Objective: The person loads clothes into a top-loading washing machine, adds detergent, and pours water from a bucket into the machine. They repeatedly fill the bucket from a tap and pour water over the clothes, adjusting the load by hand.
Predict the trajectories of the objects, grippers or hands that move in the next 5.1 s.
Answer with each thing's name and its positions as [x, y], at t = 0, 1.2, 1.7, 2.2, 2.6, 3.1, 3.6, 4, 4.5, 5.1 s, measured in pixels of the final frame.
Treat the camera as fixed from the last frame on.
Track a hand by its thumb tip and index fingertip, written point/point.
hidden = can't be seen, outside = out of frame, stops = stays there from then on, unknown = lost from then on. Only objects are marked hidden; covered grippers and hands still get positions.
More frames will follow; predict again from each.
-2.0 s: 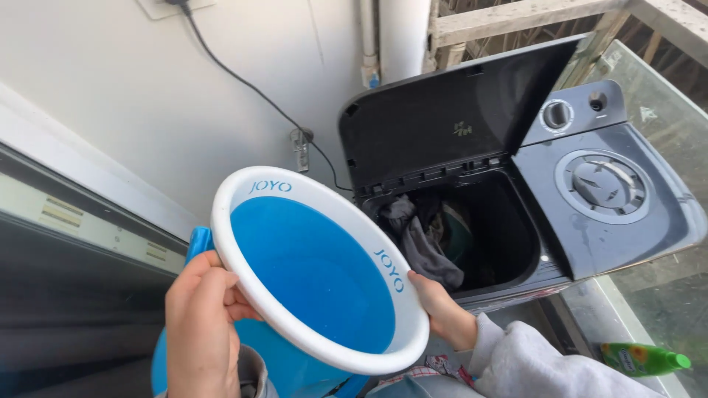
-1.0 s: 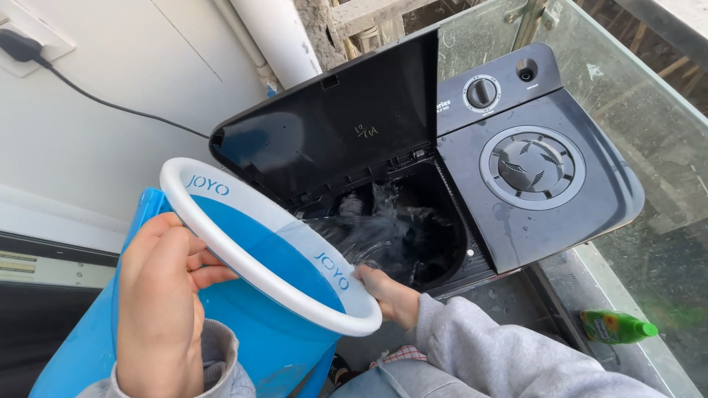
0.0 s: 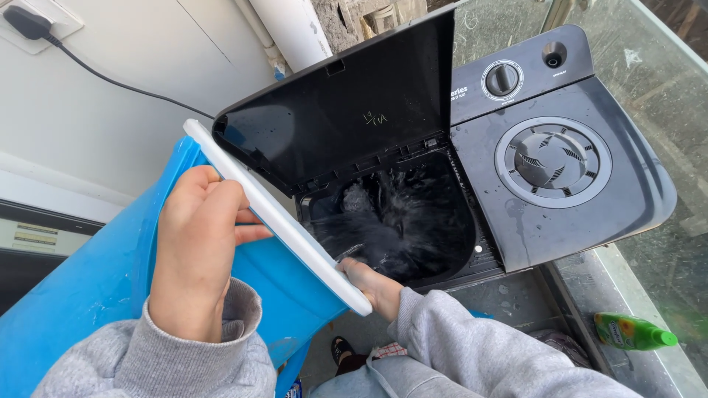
blue bucket with white rim: [210, 271] [181, 294] [220, 270] [265, 255] [280, 254] [296, 260] [312, 257] stops
chrome tap handle: [234, 140] [234, 140] [234, 140] [240, 139] [246, 131] stops
left hand: [238, 193]/[247, 199] [77, 307]/[86, 295] [189, 317]/[189, 315] [238, 292]/[239, 287] [250, 287]/[252, 282] [279, 291]/[279, 289] [309, 295]/[314, 298] [303, 294]/[308, 296] [260, 258]/[268, 256] [266, 269]/[278, 266]
right hand: [337, 268]/[334, 278] [296, 267]/[289, 271] [258, 226]/[270, 210] [250, 146]/[246, 143] [256, 133]/[250, 131] [305, 252]/[306, 243] [321, 277]/[321, 271] [301, 266]/[303, 264] [249, 250]/[254, 251] [347, 253]/[342, 256]

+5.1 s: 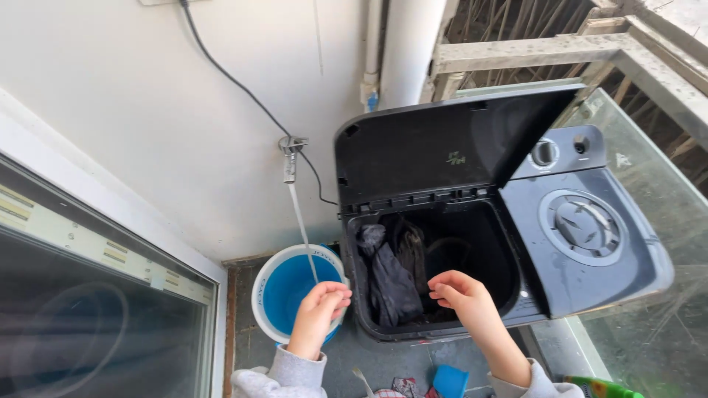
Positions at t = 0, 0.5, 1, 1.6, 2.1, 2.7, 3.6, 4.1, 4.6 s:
left hand: [340, 291]/[349, 289] [388, 320]/[395, 317] [386, 322]/[394, 317] [382, 331]/[389, 326] [387, 332]/[395, 327] [387, 335]/[394, 330] [386, 337]/[393, 332] [381, 330]/[388, 325] [392, 307]/[398, 301]
right hand: [437, 284]/[427, 286] [487, 305]/[476, 306] [500, 306]/[487, 307] [488, 317]/[476, 319] [488, 320]/[478, 322] [487, 322]/[477, 323] [487, 323]/[477, 325] [487, 317]/[476, 318] [429, 277]/[421, 275]

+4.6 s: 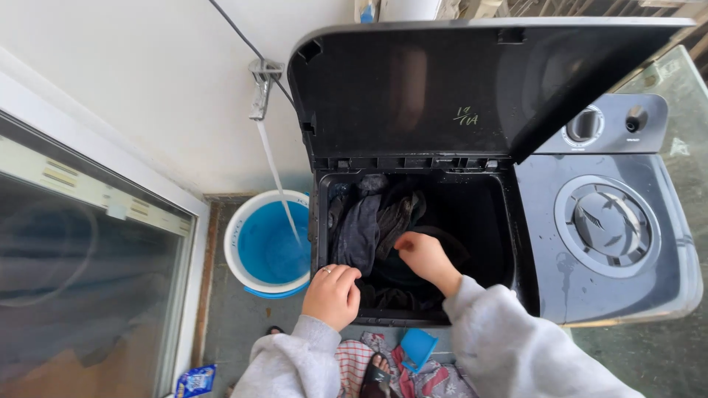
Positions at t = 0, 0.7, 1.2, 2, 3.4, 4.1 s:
slate grey garment: [356, 230] [353, 235] [367, 257] [366, 247] [396, 243] [378, 221]
dark jacket with green and grey-brown hood: [407, 230] [387, 252] [411, 294] [409, 271] [433, 263] [405, 258]
right hand: [404, 252]/[395, 248] [379, 234]/[386, 227] [403, 290]/[401, 289] [387, 210]/[403, 194] [464, 272]/[457, 232] [423, 238]/[421, 232]

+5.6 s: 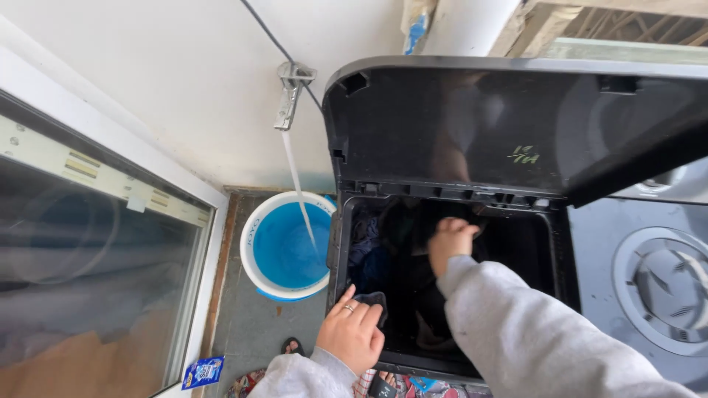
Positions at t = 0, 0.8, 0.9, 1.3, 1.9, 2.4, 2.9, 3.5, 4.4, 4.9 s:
dark jacket with green and grey-brown hood: [426, 265] [423, 232] [423, 232] [423, 232] [423, 232] [436, 297] [443, 252] [441, 264] [430, 255] [438, 259]
navy blue garment: [373, 269] [361, 275] [359, 277] [413, 273] [425, 289] [407, 268] [370, 288] stops
lavender-blue garment: [364, 234] [364, 234] [364, 234] [387, 232] [408, 254] stops
left hand: [372, 325]/[378, 315] [363, 325]/[371, 315] [361, 331]/[373, 315] [365, 329]/[371, 321] [362, 330]/[368, 324] [364, 325]/[370, 319] [364, 324]/[372, 315] [364, 323]/[369, 319] [362, 329]/[364, 329] [360, 326]/[364, 325]
right hand: [438, 239]/[442, 231] [377, 281]/[368, 271] [386, 288]/[374, 269] [460, 292]/[438, 255] [487, 266]/[481, 248] [430, 267]/[464, 274] [407, 285]/[419, 285] [490, 325]/[488, 325] [443, 300]/[453, 298] [465, 268]/[440, 275]

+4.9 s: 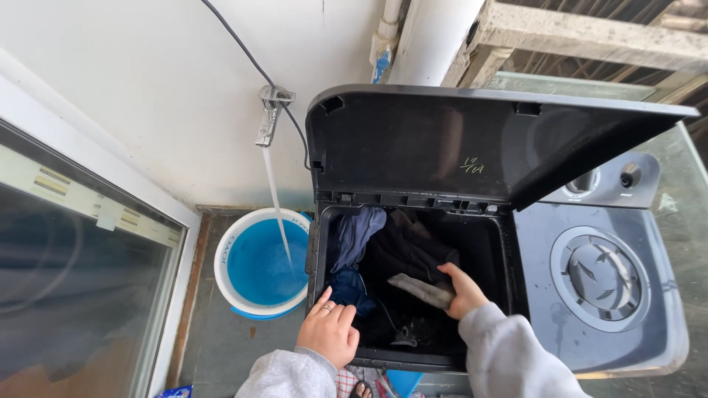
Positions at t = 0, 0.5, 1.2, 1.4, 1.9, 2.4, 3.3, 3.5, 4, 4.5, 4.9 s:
dark jacket with green and grey-brown hood: [415, 263] [492, 289] [385, 258] [385, 258] [385, 258] [373, 251] [435, 294] [459, 288] [424, 255] [387, 260] [387, 260]
left hand: [347, 326]/[350, 324] [351, 325]/[353, 322] [354, 321]/[356, 317] [352, 321]/[355, 320] [351, 321]/[355, 320] [357, 326]/[353, 326] [356, 323]/[358, 314] [353, 322]/[356, 316] [351, 324]/[351, 328] [349, 323]/[350, 327] [350, 324]/[358, 311]
right hand: [439, 270]/[417, 278] [580, 289]/[586, 283] [404, 276]/[397, 264] [434, 282]/[439, 278] [446, 301]/[453, 274] [391, 284]/[386, 231] [504, 324]/[493, 309] [549, 326]/[550, 308] [453, 266]/[448, 236] [448, 257]/[459, 259] [462, 297]/[457, 279]

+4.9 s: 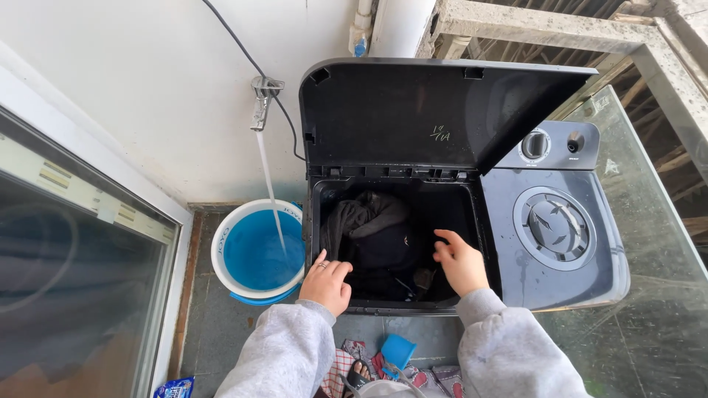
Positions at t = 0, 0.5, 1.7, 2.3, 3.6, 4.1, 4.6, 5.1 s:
left hand: [342, 282]/[349, 270] [205, 333]/[217, 318] [222, 240]/[233, 234] [241, 264]/[268, 253] [256, 337]/[256, 335] stops
right hand: [439, 251]/[434, 237] [393, 267]/[396, 251] [287, 256]/[286, 243] [334, 283]/[331, 269] [392, 314]/[393, 303] [412, 302]/[410, 302] [422, 296]/[420, 296] [421, 298]/[419, 297]

